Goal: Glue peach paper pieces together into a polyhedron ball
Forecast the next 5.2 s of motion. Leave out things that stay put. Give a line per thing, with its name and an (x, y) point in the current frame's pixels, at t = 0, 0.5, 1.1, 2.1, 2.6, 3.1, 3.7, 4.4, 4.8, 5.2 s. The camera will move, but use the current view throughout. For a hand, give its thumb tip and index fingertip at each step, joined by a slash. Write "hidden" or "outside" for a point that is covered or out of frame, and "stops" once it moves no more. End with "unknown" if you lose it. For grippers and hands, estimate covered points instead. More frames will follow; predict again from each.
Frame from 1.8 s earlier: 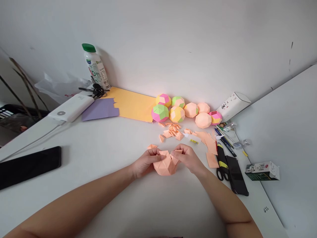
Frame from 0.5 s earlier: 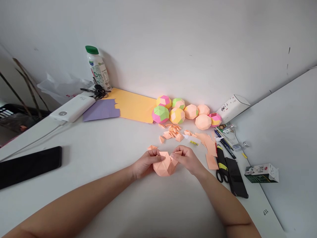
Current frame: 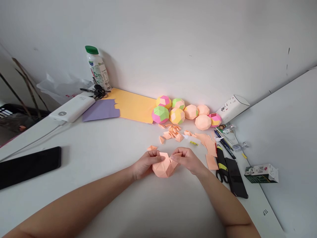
partly assembled peach paper polyhedron: (164, 167) (163, 168) (163, 168) (163, 172) (161, 173) (163, 162) (166, 163) (163, 169) (163, 165) (165, 163)
left hand: (165, 157)/(161, 161) (165, 155)/(161, 160) (166, 156)/(160, 161) (166, 161)/(163, 165) (165, 163)/(166, 165) (164, 155)/(166, 158) (167, 163)/(168, 161) (166, 166)/(164, 169) (164, 160)/(164, 164) (164, 156)/(168, 162)
right hand: (171, 156)/(172, 159) (171, 158)/(173, 163) (170, 159)/(174, 165) (171, 162)/(171, 156) (169, 162)/(170, 157) (173, 149)/(167, 151) (171, 155)/(174, 159) (168, 161)/(176, 163) (178, 146)/(170, 154) (178, 143)/(171, 153)

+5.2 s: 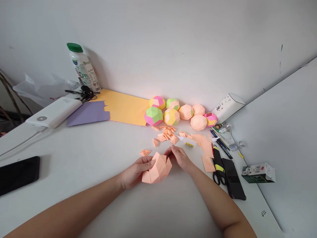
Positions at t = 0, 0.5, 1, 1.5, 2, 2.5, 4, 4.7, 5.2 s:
partly assembled peach paper polyhedron: (158, 169) (157, 169) (156, 171) (157, 172) (156, 171) (156, 171) (156, 170) (160, 192) (159, 174)
small glue bottle with yellow label: (187, 142) (187, 142) (187, 142) (187, 142) (187, 142) (185, 141) (183, 139) (182, 140) (177, 144)
left hand: (157, 161)/(161, 167) (157, 160)/(162, 164) (158, 158)/(160, 165) (159, 159)/(160, 165) (159, 159)/(160, 166) (159, 160)/(159, 166) (158, 159)/(158, 165) (157, 181)/(158, 186) (157, 159)/(149, 170)
right hand: (172, 145)/(165, 157) (168, 148)/(166, 158) (168, 149)/(166, 158) (168, 150)/(166, 160) (168, 151)/(167, 160) (186, 143)/(185, 137) (184, 142)/(186, 138) (182, 143)/(183, 138) (177, 147)/(177, 142)

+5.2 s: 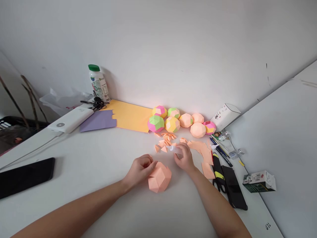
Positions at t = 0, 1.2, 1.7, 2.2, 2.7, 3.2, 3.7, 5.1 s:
small glue bottle with yellow label: (177, 151) (166, 156) (166, 156) (171, 150) (173, 149) (169, 159) (170, 161) (173, 160)
small folded peach paper piece: hidden (155, 156) (155, 156) (156, 157) (148, 152) (151, 157) (154, 157) (155, 163)
left hand: (158, 163)/(149, 173) (155, 157)/(153, 160) (157, 157)/(157, 161) (156, 158)/(154, 162) (148, 155)/(148, 157) (151, 157)/(151, 161) (154, 158)/(152, 166) (153, 165)/(153, 165)
right hand: (177, 153)/(176, 148) (170, 159)/(166, 153) (169, 158)/(165, 154) (171, 154)/(172, 149) (173, 150)/(172, 148) (170, 156)/(167, 157) (173, 159)/(168, 162) (173, 155)/(170, 161)

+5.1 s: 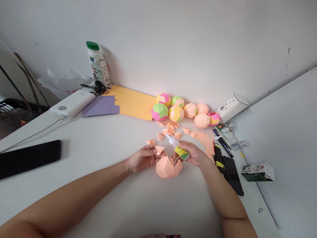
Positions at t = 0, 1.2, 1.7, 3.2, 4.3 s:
partly assembled peach paper polyhedron: (168, 167) (164, 169) (159, 174) (158, 176) (154, 178)
small glue bottle with yellow label: (178, 148) (178, 147) (188, 151) (183, 160) (179, 159)
left hand: (158, 151)/(158, 152) (158, 151)/(160, 153) (156, 152)/(153, 155) stops
right hand: (178, 143)/(175, 149) (178, 145)/(176, 144) (187, 154)/(187, 145) (180, 166)/(181, 154) (174, 165)/(179, 148)

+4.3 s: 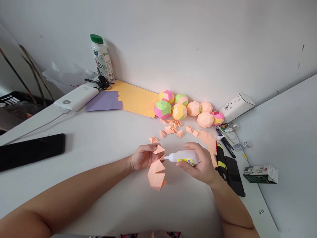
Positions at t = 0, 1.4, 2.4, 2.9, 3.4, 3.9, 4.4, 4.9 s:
small glue bottle with yellow label: (183, 157) (182, 158) (182, 157) (182, 158) (192, 148) (189, 147) stops
small folded peach paper piece: (159, 149) (159, 150) (159, 149) (159, 150) (165, 155) (162, 151) (161, 147) (164, 148)
left hand: (158, 149)/(153, 152) (159, 149)/(153, 152) (158, 149)/(153, 152) (158, 149)/(154, 153) (162, 158)/(161, 158) (165, 156)/(159, 155) (164, 152)/(161, 151) (163, 149)/(161, 153)
right hand: (177, 163)/(183, 147) (178, 160)/(182, 149) (178, 159)/(182, 149) (179, 158)/(182, 149) (195, 142)/(195, 139) (192, 141)/(191, 138) stops

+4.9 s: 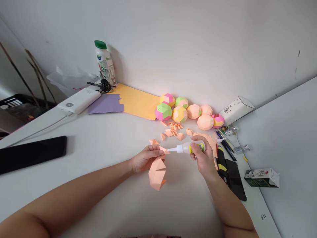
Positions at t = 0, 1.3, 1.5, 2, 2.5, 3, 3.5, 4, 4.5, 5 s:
partly assembled peach paper polyhedron: (157, 175) (159, 175) (161, 174) (162, 171) (162, 172) (161, 173) (143, 190) stops
small glue bottle with yellow label: (189, 147) (177, 148) (176, 148) (175, 150) (177, 149) (176, 148) (186, 147) (184, 151) stops
left hand: (163, 152)/(161, 155) (165, 156)/(167, 153) (165, 153)/(167, 153) (164, 151)/(167, 152) (165, 152)/(168, 153) (167, 153)/(167, 155) (167, 153)/(165, 157) (168, 157)/(165, 160) stops
right hand: (191, 143)/(192, 140) (183, 149)/(182, 143) (182, 150)/(182, 144) (180, 151)/(181, 144) (180, 151)/(182, 144) (179, 150)/(182, 143) (185, 145)/(189, 143) (181, 150)/(186, 145) (181, 149)/(186, 144) (181, 147)/(185, 144)

